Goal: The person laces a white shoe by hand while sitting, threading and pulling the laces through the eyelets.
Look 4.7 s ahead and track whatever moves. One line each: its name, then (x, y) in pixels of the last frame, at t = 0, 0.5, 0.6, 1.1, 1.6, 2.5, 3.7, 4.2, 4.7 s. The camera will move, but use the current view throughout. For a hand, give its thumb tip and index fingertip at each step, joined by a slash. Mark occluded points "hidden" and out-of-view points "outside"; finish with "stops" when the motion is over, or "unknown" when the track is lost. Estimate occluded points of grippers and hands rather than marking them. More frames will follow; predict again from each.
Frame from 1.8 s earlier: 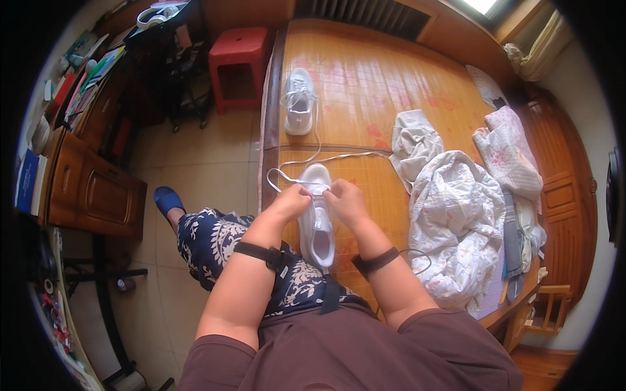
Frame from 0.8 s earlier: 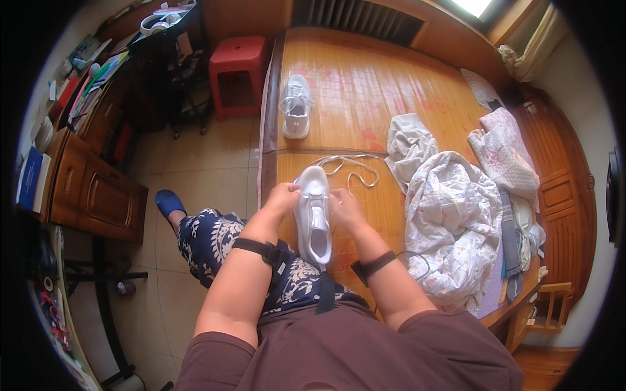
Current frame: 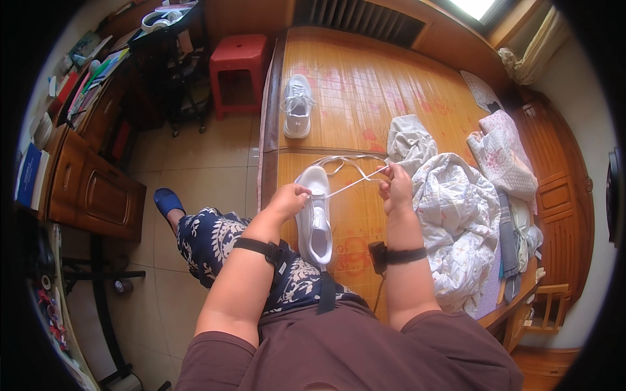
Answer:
white shoelace: (348, 184) (329, 177) (330, 176) (328, 166) (328, 175) (327, 176) (327, 181) (324, 153) (315, 179)
left hand: (305, 193)/(309, 191) (324, 185)/(327, 188) (324, 184)/(326, 190) (286, 159)/(293, 163) (321, 181)/(323, 187) (319, 176)/(319, 184) (317, 180)/(315, 189) (284, 161)/(279, 155) (312, 207)/(303, 204)
right hand: (390, 160)/(385, 164) (327, 184)/(325, 192) (329, 182)/(329, 191) (375, 162)/(371, 168) (324, 182)/(324, 189) (334, 179)/(333, 186) (355, 169)/(350, 165) (386, 139)/(383, 135) (327, 191)/(327, 191)

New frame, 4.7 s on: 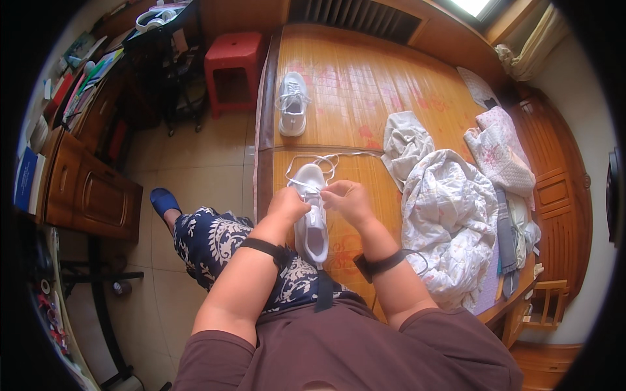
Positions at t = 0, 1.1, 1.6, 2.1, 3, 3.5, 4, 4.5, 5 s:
white shoelace: (311, 176) (307, 181) (308, 181) (308, 181) (308, 184) (307, 184) (307, 184) (304, 184) (298, 184)
left hand: (309, 205)/(300, 201) (302, 200)/(300, 200) (302, 200)/(300, 201) (301, 201)/(299, 201) (302, 201)/(300, 202) (303, 201)/(300, 202) (303, 198)/(300, 201) (300, 195)/(303, 203) (277, 187)/(285, 191)
right hand: (324, 188)/(323, 189) (311, 201)/(314, 198) (311, 200)/(313, 198) (312, 200)/(313, 199) (309, 200)/(314, 202) (309, 199)/(312, 203) stops

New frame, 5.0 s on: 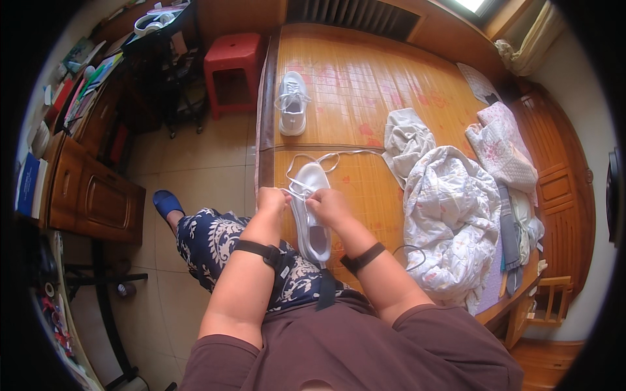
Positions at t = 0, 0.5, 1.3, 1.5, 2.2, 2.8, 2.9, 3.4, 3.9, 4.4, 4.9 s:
white shoelace: (299, 184) (302, 182) (327, 171) (328, 175) (309, 182) (289, 197) (289, 199) (303, 192) (300, 195) (294, 201) (305, 196)
left hand: (279, 187)/(286, 191) (302, 191)/(293, 203) (296, 197)/(295, 202) (293, 195)/(295, 202) (280, 178)/(286, 184) (243, 172)/(241, 177) (253, 180)/(241, 183) (298, 190)/(293, 193) (289, 185)/(291, 191) (262, 178)/(257, 180) (302, 190)/(297, 194)
right hand: (308, 198)/(310, 199) (318, 197)/(315, 195) (355, 160)/(355, 153) (350, 177)/(351, 166) (309, 198)/(311, 195) (309, 199)/(311, 199) (308, 199)/(312, 199) (308, 198)/(310, 199) (311, 197)/(314, 199) stops

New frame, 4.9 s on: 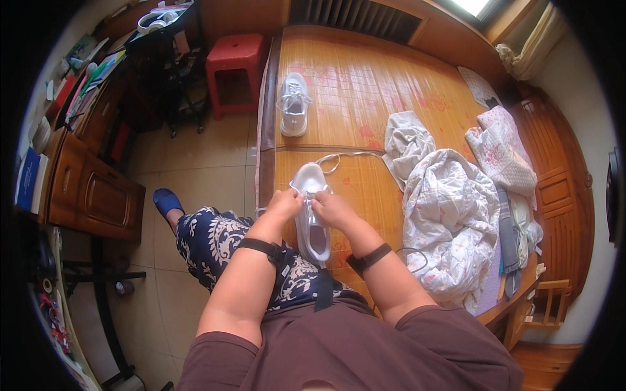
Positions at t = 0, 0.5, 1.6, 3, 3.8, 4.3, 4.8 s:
white shoelace: (304, 196) (292, 193) (291, 192) (294, 200) (300, 187) (296, 186) (293, 184)
left hand: (301, 191)/(296, 195) (266, 173)/(267, 179) (265, 171)/(271, 178) (266, 177)/(264, 181) (288, 174)/(293, 179) (267, 160)/(274, 161) (268, 156)/(275, 159)
right hand: (312, 198)/(315, 199) (312, 198)/(314, 199) (309, 192)/(312, 197) (315, 204)/(324, 190) (320, 203)/(326, 196) (322, 197)/(328, 189) (307, 194)/(310, 191)

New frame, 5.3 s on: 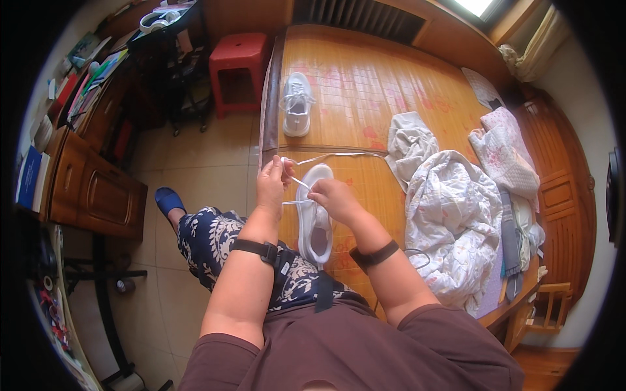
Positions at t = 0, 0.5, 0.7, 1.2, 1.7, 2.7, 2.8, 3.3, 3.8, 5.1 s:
white shoelace: (299, 182) (316, 169) (316, 170) (300, 170) (314, 168) (292, 169) (292, 169) (295, 167) (279, 179) (274, 179)
left hand: (276, 154)/(288, 161) (305, 164)/(318, 178) (321, 179)/(323, 177) (278, 169)/(279, 170) (299, 168)/(304, 164) (239, 169)/(252, 174) (234, 173)/(246, 176) (228, 174)/(236, 176) (314, 170)/(321, 179) (315, 194)/(312, 192)
right hand: (311, 194)/(315, 191) (320, 172)/(316, 178) (323, 167)/(318, 174) (333, 158)/(325, 168) (330, 161)/(321, 171) (352, 152)/(341, 158) (358, 150)/(347, 154) (377, 148)/(366, 149) (324, 187)/(321, 184) (329, 199)/(338, 198)

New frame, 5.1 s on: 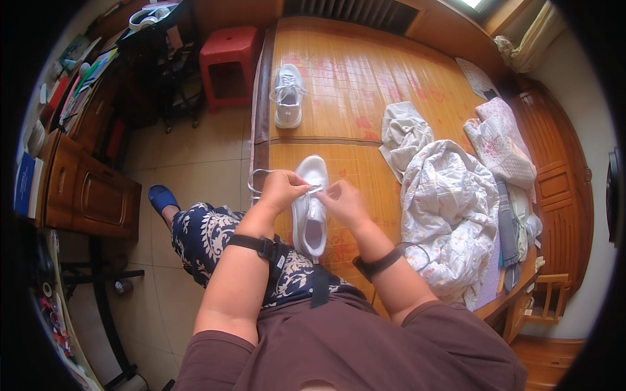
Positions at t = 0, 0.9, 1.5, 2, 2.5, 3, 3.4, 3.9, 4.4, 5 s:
left hand: (308, 186)/(305, 183) (308, 195)/(305, 193) (311, 195)/(305, 193) stops
right hand: (322, 190)/(332, 189) (316, 194)/(319, 194) stops

